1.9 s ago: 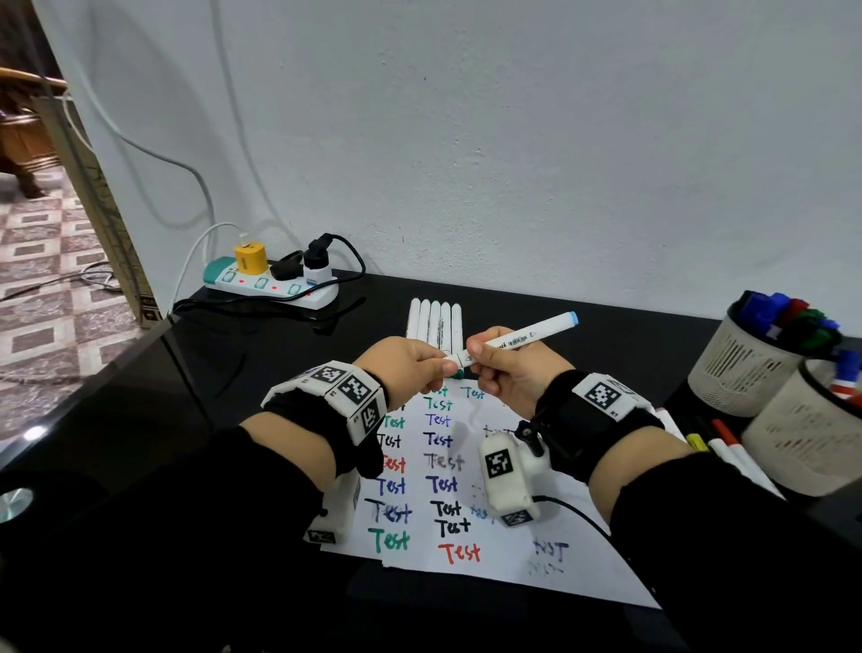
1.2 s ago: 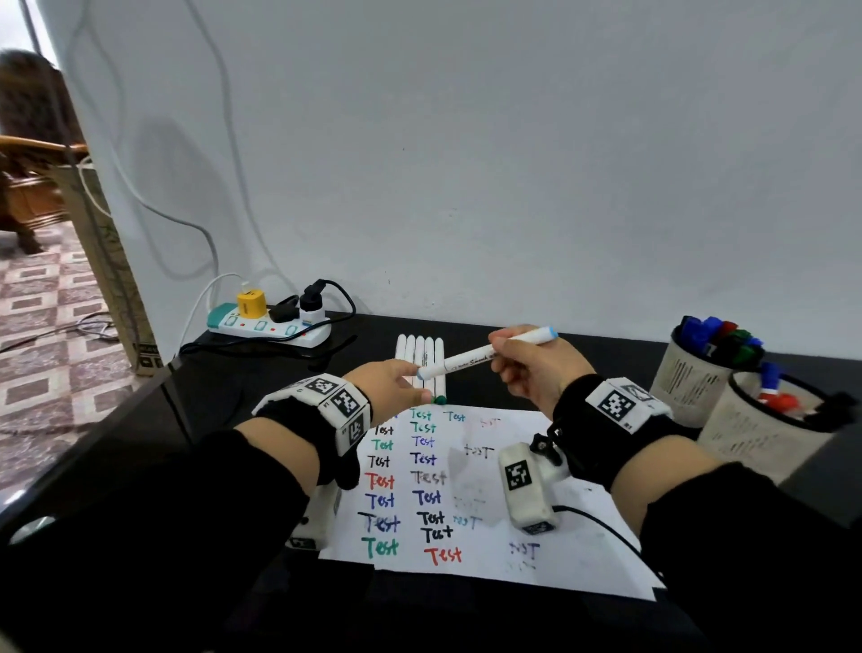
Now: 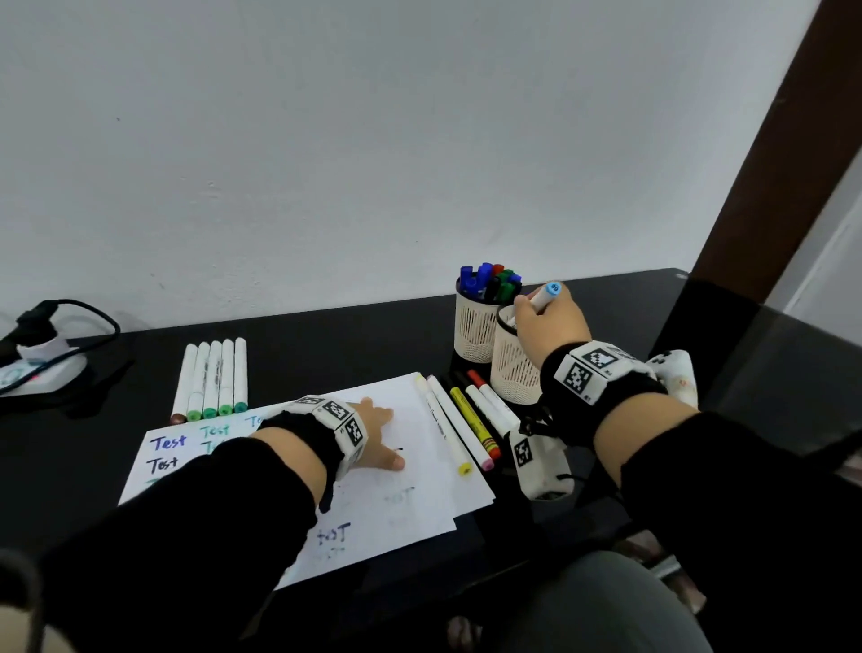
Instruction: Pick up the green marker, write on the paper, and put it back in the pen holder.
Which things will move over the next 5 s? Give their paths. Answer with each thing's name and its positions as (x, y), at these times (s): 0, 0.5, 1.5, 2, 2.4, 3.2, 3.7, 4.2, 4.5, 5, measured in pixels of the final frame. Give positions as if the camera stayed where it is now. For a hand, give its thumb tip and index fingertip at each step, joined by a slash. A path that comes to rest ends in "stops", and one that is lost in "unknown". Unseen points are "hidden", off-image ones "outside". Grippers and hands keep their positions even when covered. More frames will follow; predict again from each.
white marker with blue end: (541, 299) (518, 298) (517, 313) stops
white marker with teal-green end: (241, 374) (241, 374) (241, 374) (241, 374) (241, 374) (255, 346) (269, 363) (291, 338) (274, 334) (282, 332)
left hand: (403, 461)/(387, 404) (403, 460)/(389, 403) (337, 475)/(333, 410) (223, 503)/(232, 430) (191, 502)/(212, 430) (190, 503)/(209, 432) (201, 406)/(167, 328) (226, 404)/(222, 392) (212, 392)/(213, 388) (220, 394)/(207, 422)
right hand: (524, 292)/(532, 297) (514, 299)/(517, 300) (420, 292)/(428, 306) (264, 338)/(276, 346) (234, 375)/(247, 382) (257, 375)/(260, 370) (288, 359)/(282, 366) (243, 319)/(260, 351) (228, 328)/(244, 354) (227, 348)/(243, 363)

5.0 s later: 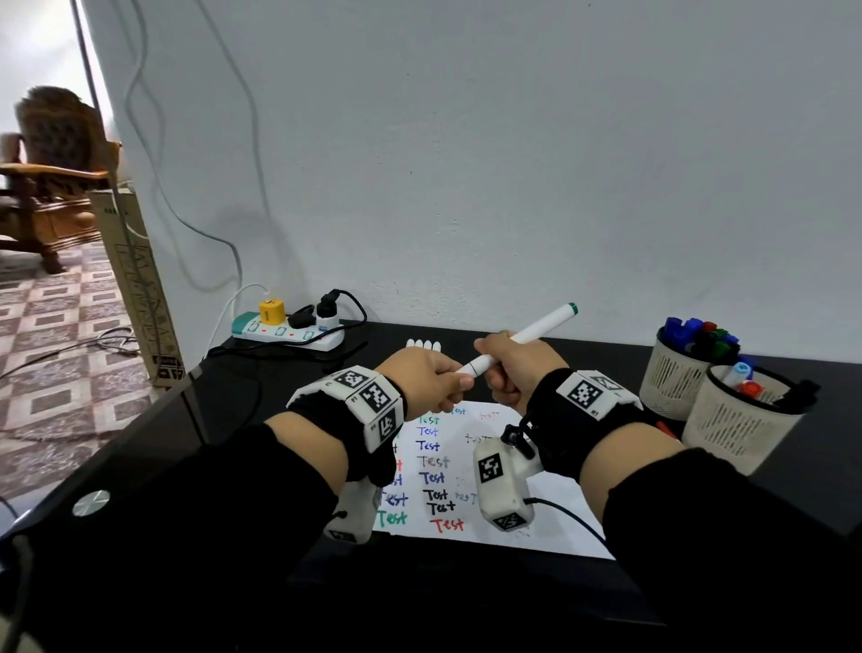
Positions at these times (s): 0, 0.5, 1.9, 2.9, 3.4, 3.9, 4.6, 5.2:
white marker with teal-green end: (517, 341) (537, 354) (513, 396) (517, 398) (523, 398) (524, 387) (529, 344) (559, 331)
left hand: (472, 375)/(466, 392) (433, 378)/(432, 381) (425, 398)/(416, 398) (426, 403)/(414, 406) (427, 403)/(415, 402) (428, 398)/(417, 400) (477, 374)/(479, 381) (500, 348)/(503, 366)
right hand: (477, 343)/(493, 357) (497, 346)/(510, 363) (482, 392)/(494, 401) (488, 397)/(498, 402) (493, 397)/(503, 401) (494, 388)/(504, 393) (483, 340)/(507, 352) (511, 316)/(527, 338)

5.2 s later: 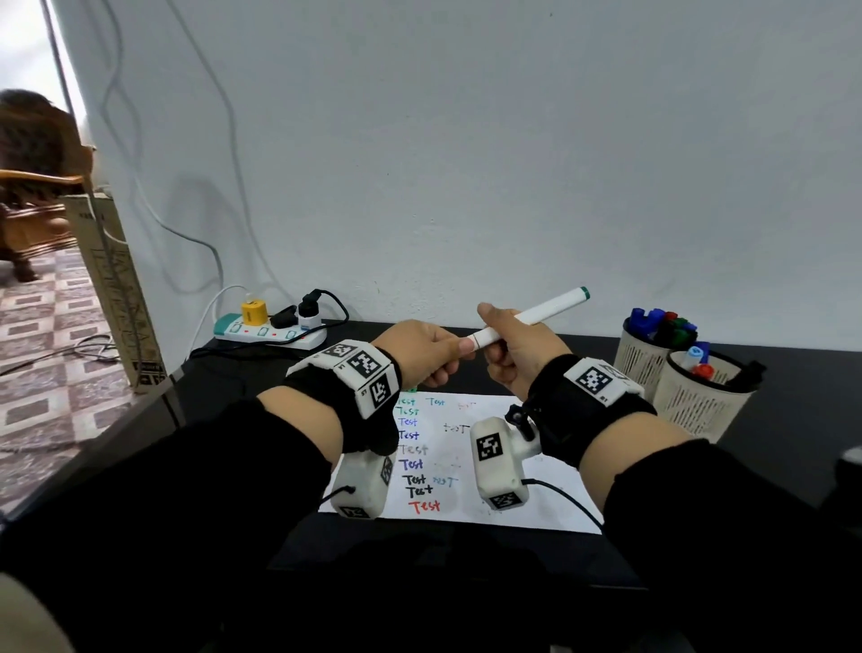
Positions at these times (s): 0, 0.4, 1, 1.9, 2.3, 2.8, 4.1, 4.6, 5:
white marker with teal-green end: (525, 320) (465, 351) (496, 374) (590, 439) (587, 435) hidden hidden hidden hidden
white marker with bright green ends: (415, 358) (415, 358) (415, 358) (415, 358) (415, 358) (415, 358) (429, 359) (455, 330) (459, 322)
left hand: (471, 338)/(474, 355) (416, 354)/(415, 357) (449, 380)/(433, 353) (481, 460)/(467, 408) (479, 459)/(460, 406) (418, 449)/(399, 396) (386, 446)/(375, 392) (422, 394)/(402, 365) (435, 363)/(432, 364)
right hand: (481, 308)/(496, 328) (486, 339)/(499, 338) (494, 382)/(503, 382) (573, 453)/(598, 446) (578, 433)/(594, 430) (490, 376)/(508, 380) (421, 371)/(438, 376) (445, 356)/(446, 356) (443, 345)/(445, 351)

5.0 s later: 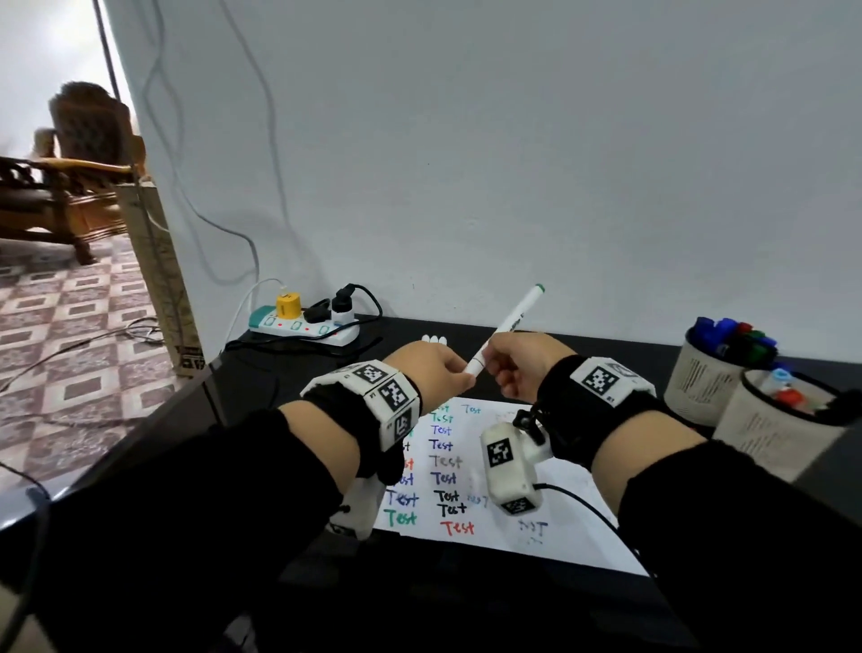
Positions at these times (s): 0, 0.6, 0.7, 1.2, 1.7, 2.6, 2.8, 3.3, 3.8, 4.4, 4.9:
white marker with bright green ends: (504, 331) (551, 339) (556, 336) (551, 342) (535, 349) (549, 362) (545, 377) (521, 390) (517, 395) (526, 395) (530, 396)
small white marker cap: hidden hidden hidden hidden (474, 368) (446, 367) (442, 367) (440, 387) stops
left hand: (474, 374)/(471, 374) (501, 369)/(497, 382) (501, 366)/(504, 375) (494, 366)/(497, 377) (476, 365)/(481, 376) (448, 365)/(441, 387) (445, 364)/(437, 385) (445, 383)/(434, 396) (448, 390)/(438, 395) stops
right hand: (484, 353)/(486, 360) (514, 336)/(528, 354) (521, 335)/(533, 348) (513, 335)/(535, 349) (500, 341)/(519, 352) (515, 342)/(520, 365) (507, 363)/(514, 384) (492, 385)/(510, 399) (487, 385)/(504, 401) (498, 396)/(514, 401) (504, 395)/(520, 401)

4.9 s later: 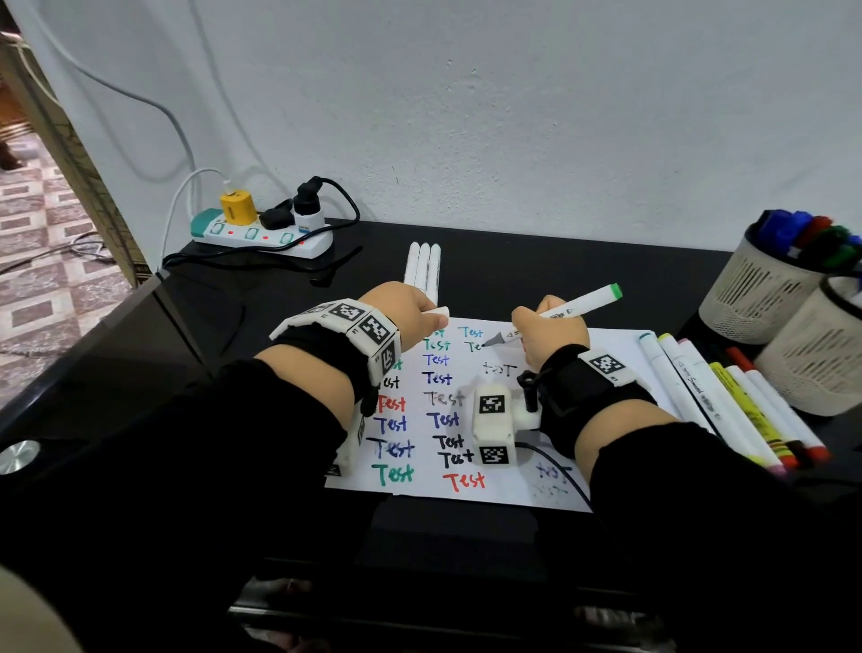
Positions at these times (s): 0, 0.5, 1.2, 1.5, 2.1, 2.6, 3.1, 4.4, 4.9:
white marker with bright green ends: (552, 316) (554, 317) (563, 315) (567, 281) (521, 264) (514, 268) (554, 254) outside outside
small white marker cap: (438, 314) (439, 313) (442, 318) (455, 310) (457, 297) hidden hidden hidden hidden
left hand: (446, 312)/(434, 320) (448, 312)/(434, 320) (450, 319)/(447, 314) (459, 311)/(462, 319) (462, 296)/(465, 312) (457, 296)/(460, 308) (470, 325)/(447, 268) (646, 433)/(622, 365) (642, 435)/(618, 370)
right hand: (516, 315)/(536, 322) (517, 317)/(536, 323) (527, 316)/(547, 322) (521, 277)/(548, 289) (473, 267)/(507, 278) (470, 272)/(485, 283) (537, 236)/(536, 254) outside outside

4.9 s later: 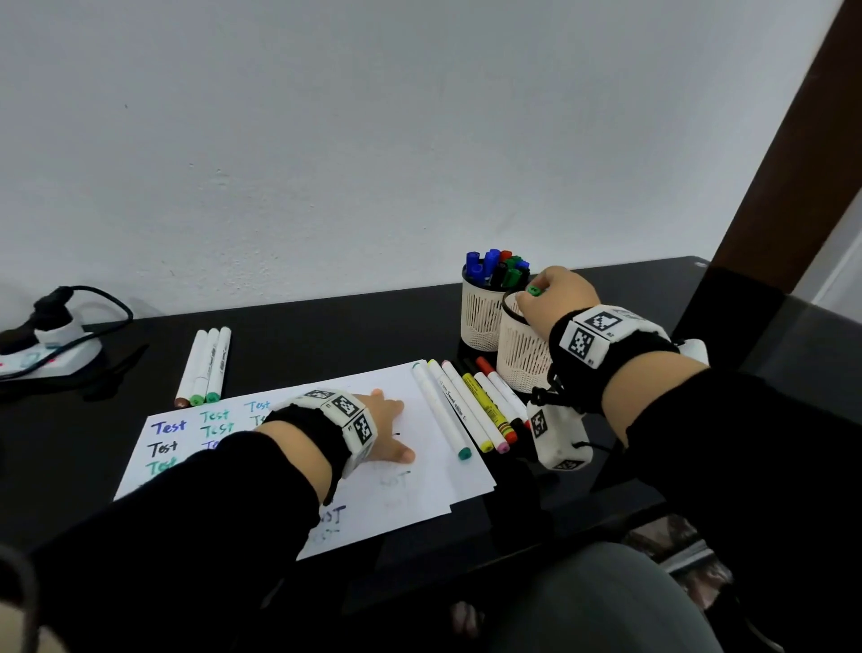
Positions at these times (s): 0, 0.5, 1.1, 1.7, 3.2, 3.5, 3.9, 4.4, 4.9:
white marker with bright green ends: (535, 289) (536, 294) (527, 306) stops
white marker with green end: (218, 364) (218, 364) (218, 364) (218, 364) (272, 364) (286, 323) (300, 311) (302, 322) (354, 315)
left hand: (412, 453)/(395, 402) (409, 452)/(396, 395) (247, 483)/(253, 416) (159, 506)/(172, 430) (196, 398)/(208, 380) (227, 386)/(219, 369) (228, 373)/(233, 378) (233, 375)/(229, 383) (187, 395)/(184, 409)
right hand: (523, 289)/(529, 285) (527, 285)/(544, 280) (359, 316)/(375, 325) (211, 360)/(229, 369) (305, 345)/(269, 356) (244, 304)/(247, 333) (241, 321)/(246, 338) (250, 327)/(257, 347) (301, 314)/(306, 335)

